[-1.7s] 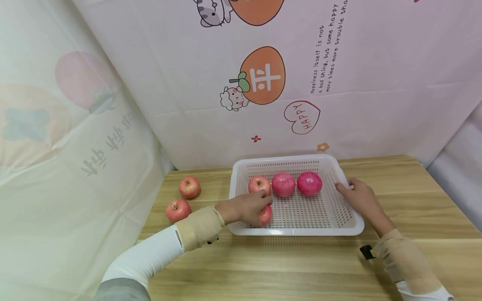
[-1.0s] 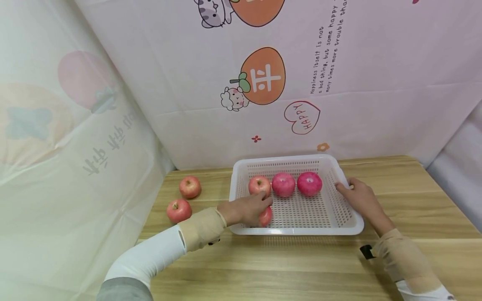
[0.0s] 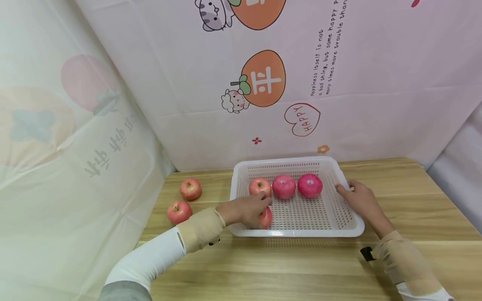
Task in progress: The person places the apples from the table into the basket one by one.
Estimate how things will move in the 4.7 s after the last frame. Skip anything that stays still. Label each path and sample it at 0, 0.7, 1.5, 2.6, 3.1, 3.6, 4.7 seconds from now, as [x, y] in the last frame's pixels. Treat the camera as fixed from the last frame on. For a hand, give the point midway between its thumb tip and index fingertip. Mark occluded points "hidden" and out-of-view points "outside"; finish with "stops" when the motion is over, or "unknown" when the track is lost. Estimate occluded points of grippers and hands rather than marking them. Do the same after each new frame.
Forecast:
left hand: [273, 215] [268, 209] [257, 199] [237, 197] [222, 195] [210, 195] [193, 201]

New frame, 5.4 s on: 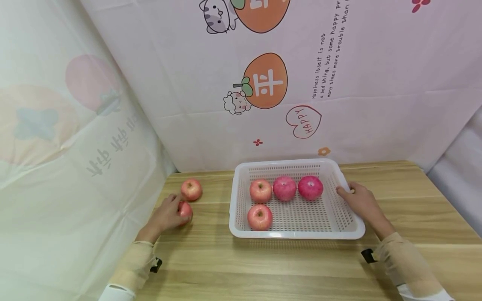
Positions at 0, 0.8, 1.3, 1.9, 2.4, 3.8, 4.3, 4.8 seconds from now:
red apple: [182, 212] [181, 213] [181, 214] [182, 213] [183, 212] [186, 208] [188, 205] [192, 202]
left hand: [192, 209] [192, 211] [192, 211] [194, 211] [195, 210] [198, 204] [201, 201] [204, 199]

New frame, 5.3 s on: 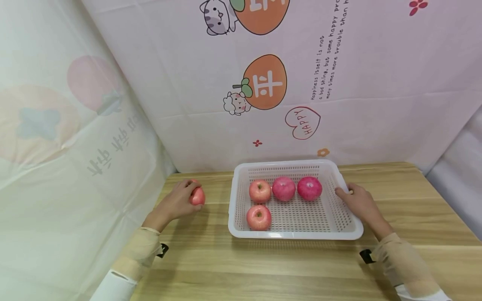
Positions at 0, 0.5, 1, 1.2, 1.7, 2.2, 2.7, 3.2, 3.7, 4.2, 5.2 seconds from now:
red apple: [194, 197] [197, 194] [202, 192] [204, 190] [208, 188] [212, 186] [215, 184] [220, 185] [226, 183] [229, 183] [245, 181]
left hand: [207, 196] [208, 194] [213, 190] [215, 188] [219, 187] [223, 186] [227, 184] [232, 184] [238, 183] [241, 183] [257, 182]

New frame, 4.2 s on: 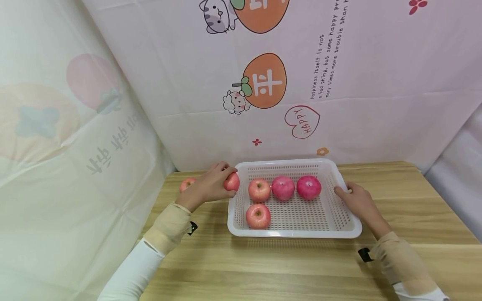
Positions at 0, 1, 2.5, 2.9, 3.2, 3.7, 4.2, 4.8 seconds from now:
red apple: [229, 182] [244, 180] [266, 194] [272, 198] [276, 200] [281, 203] [285, 206] [288, 209]
left hand: [241, 182] [257, 181] [277, 196] [283, 200] [287, 204] [291, 207] [296, 209] [300, 213]

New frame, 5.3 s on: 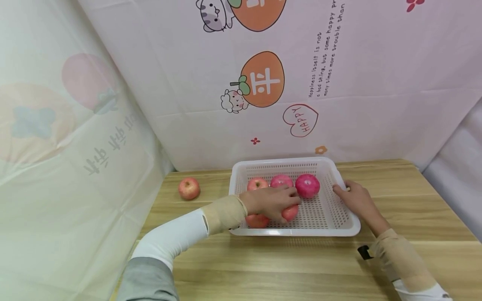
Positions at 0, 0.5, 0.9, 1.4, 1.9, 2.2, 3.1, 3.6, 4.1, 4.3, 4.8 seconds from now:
left hand: [298, 213] [297, 216] [297, 217] [297, 218] [298, 218] [298, 218] [297, 215] [296, 207] [290, 201] [287, 196] [277, 187]

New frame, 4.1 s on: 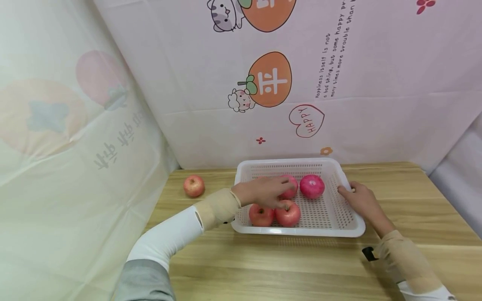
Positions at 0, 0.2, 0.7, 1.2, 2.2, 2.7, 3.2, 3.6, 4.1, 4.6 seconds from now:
left hand: [295, 201] [292, 195] [282, 186] [270, 180] [248, 171] [241, 169] [235, 168] [231, 167] [226, 168] [220, 167]

